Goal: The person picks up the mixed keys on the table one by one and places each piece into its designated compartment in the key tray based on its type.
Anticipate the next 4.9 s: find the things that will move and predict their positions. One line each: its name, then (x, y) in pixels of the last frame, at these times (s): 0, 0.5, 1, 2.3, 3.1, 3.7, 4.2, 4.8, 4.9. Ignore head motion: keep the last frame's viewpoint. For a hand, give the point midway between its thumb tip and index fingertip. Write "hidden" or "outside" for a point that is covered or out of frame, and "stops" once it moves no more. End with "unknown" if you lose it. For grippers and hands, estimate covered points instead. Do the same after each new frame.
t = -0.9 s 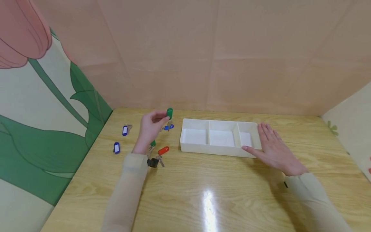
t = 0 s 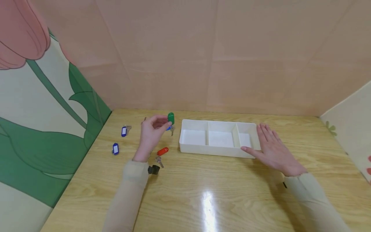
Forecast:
key with green tag: (172, 121) (176, 121) (182, 121) (204, 126) (212, 126) (218, 126) (222, 123) (231, 120) (231, 120)
left hand: (177, 120) (181, 121) (187, 120) (209, 125) (217, 125) (223, 124) (227, 122) (236, 118) (236, 118)

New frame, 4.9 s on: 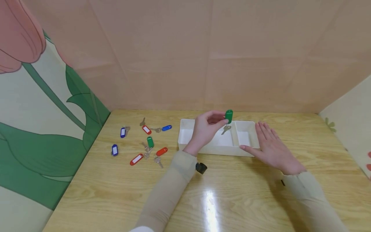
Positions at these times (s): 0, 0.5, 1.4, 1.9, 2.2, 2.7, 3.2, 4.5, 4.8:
key with green tag: (228, 119) (235, 120) (249, 119) (243, 136) stops
left hand: (234, 118) (240, 118) (254, 116) (254, 115) (252, 111) (249, 109) (243, 109) (203, 106) (197, 106)

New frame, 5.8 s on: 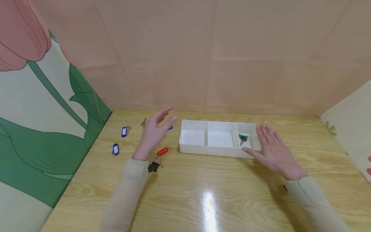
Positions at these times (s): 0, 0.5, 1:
left hand: (182, 112) (176, 115) (171, 117)

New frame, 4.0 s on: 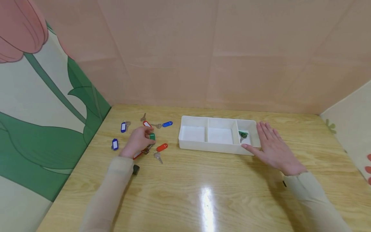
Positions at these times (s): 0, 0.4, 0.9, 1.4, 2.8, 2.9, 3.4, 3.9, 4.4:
key with green tag: (152, 139) (155, 138) (157, 137) (158, 134) (159, 127) (159, 127) (160, 126) (161, 125) (162, 123)
left hand: (161, 135) (161, 135) (163, 137) (163, 134) (164, 127) (164, 127) (165, 125) (165, 124) (167, 123)

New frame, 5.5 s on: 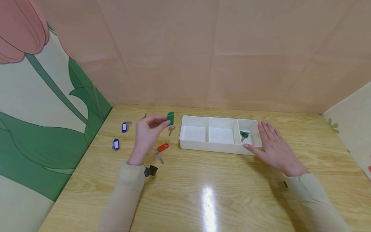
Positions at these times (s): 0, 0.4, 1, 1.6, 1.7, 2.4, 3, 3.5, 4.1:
key with green tag: (170, 121) (174, 120) (182, 119) (191, 121) (193, 122) (202, 124) (207, 126) (214, 128) (224, 132)
left hand: (175, 120) (178, 119) (187, 118) (196, 121) (198, 121) (207, 125) (212, 125) (219, 127) (230, 131)

